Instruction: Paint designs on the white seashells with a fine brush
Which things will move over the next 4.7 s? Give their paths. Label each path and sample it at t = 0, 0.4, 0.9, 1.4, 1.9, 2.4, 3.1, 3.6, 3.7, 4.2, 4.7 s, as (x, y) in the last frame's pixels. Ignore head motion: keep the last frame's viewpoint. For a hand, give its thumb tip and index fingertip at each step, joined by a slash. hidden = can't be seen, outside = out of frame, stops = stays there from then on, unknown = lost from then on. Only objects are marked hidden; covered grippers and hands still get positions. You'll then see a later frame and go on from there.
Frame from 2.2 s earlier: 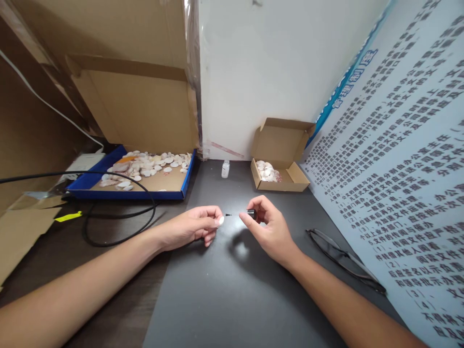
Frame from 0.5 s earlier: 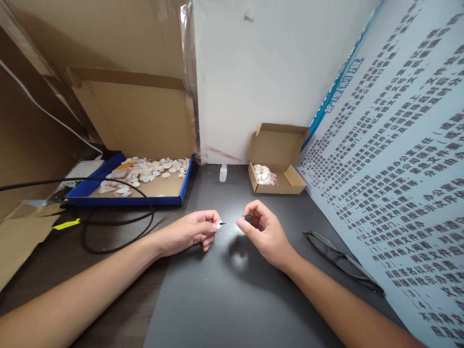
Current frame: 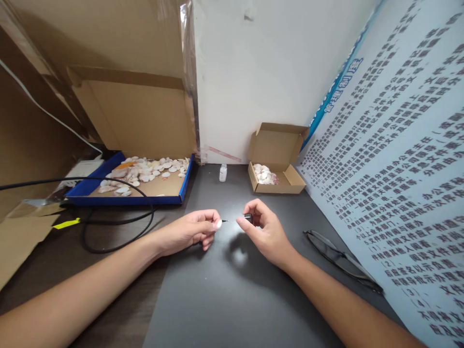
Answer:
left hand: (222, 228)/(216, 229) (221, 229)/(216, 229) (221, 228)/(217, 228) (219, 225)/(217, 225) (221, 226)/(217, 225) (219, 225)/(215, 226) (220, 222)/(215, 222) (222, 222)/(216, 221) (222, 221)/(217, 220) (226, 223)/(219, 220) (224, 225)/(218, 223)

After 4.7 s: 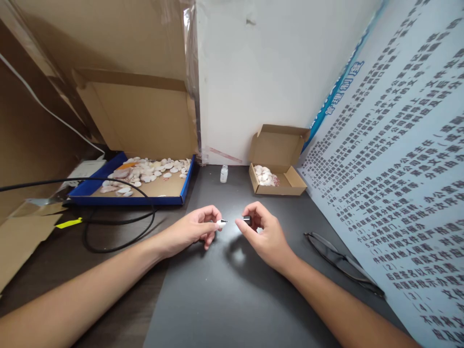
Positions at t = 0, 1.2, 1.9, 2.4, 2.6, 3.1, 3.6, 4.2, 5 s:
fine brush with black cap handle: (237, 219) (240, 217) (240, 219) (237, 221) (239, 218) (235, 224) (252, 206) stops
small white seashell: (220, 224) (220, 221) (219, 219) (220, 218) (219, 219) (219, 218) (241, 189) hidden hidden
left hand: (225, 225)/(219, 223) (221, 223)/(219, 223) (220, 220)/(216, 222) (222, 221)/(218, 222) (221, 220)/(218, 221) (221, 221)/(217, 220) (245, 193)/(238, 193) (262, 162)/(260, 165) (254, 164)/(250, 166)
right hand: (238, 220)/(245, 218) (239, 219)/(246, 217) (237, 222)/(245, 220) (237, 222)/(244, 219) (238, 221)/(245, 219) (234, 227)/(241, 223) (251, 203)/(255, 206) stops

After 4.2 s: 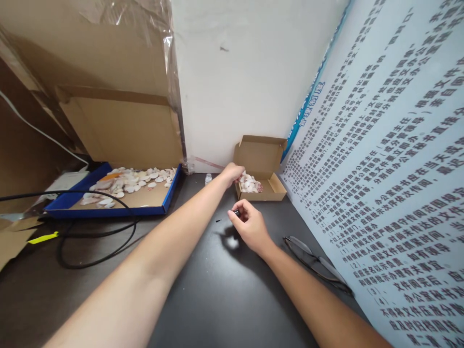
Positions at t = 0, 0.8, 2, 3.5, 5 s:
left hand: (245, 171)/(243, 173) (234, 173)/(231, 176) (130, 199)/(139, 195) (136, 201)/(140, 194) (155, 193)/(156, 190)

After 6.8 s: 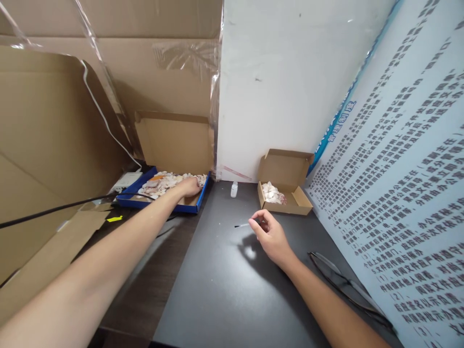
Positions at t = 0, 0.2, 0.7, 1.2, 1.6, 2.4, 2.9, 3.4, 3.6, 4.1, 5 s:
small white seashell: hidden hidden (209, 182) (231, 221) (233, 226) (232, 226) (233, 228) (232, 230) (231, 228) stops
left hand: (200, 191)/(196, 194) (199, 191)/(194, 193) (210, 186)/(207, 181) (237, 222)/(231, 218) (238, 231)/(235, 226) (237, 232)/(231, 232) stops

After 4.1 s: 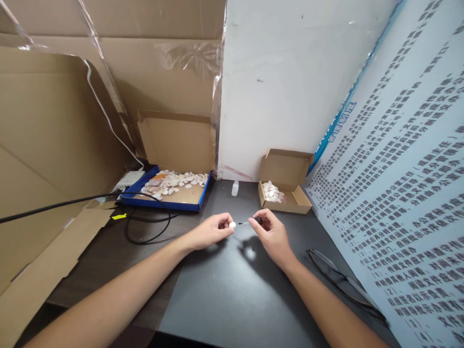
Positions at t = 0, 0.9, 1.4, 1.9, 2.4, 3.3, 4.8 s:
fine brush with black cap handle: (250, 222) (246, 223) (245, 222) (246, 221) (246, 221) (248, 222) (246, 171)
right hand: (248, 220)/(253, 221) (249, 221)/(246, 222) (248, 221)/(245, 221) (248, 222)/(246, 222) (249, 222)/(246, 219) (250, 217)/(248, 222) (247, 167)/(246, 165)

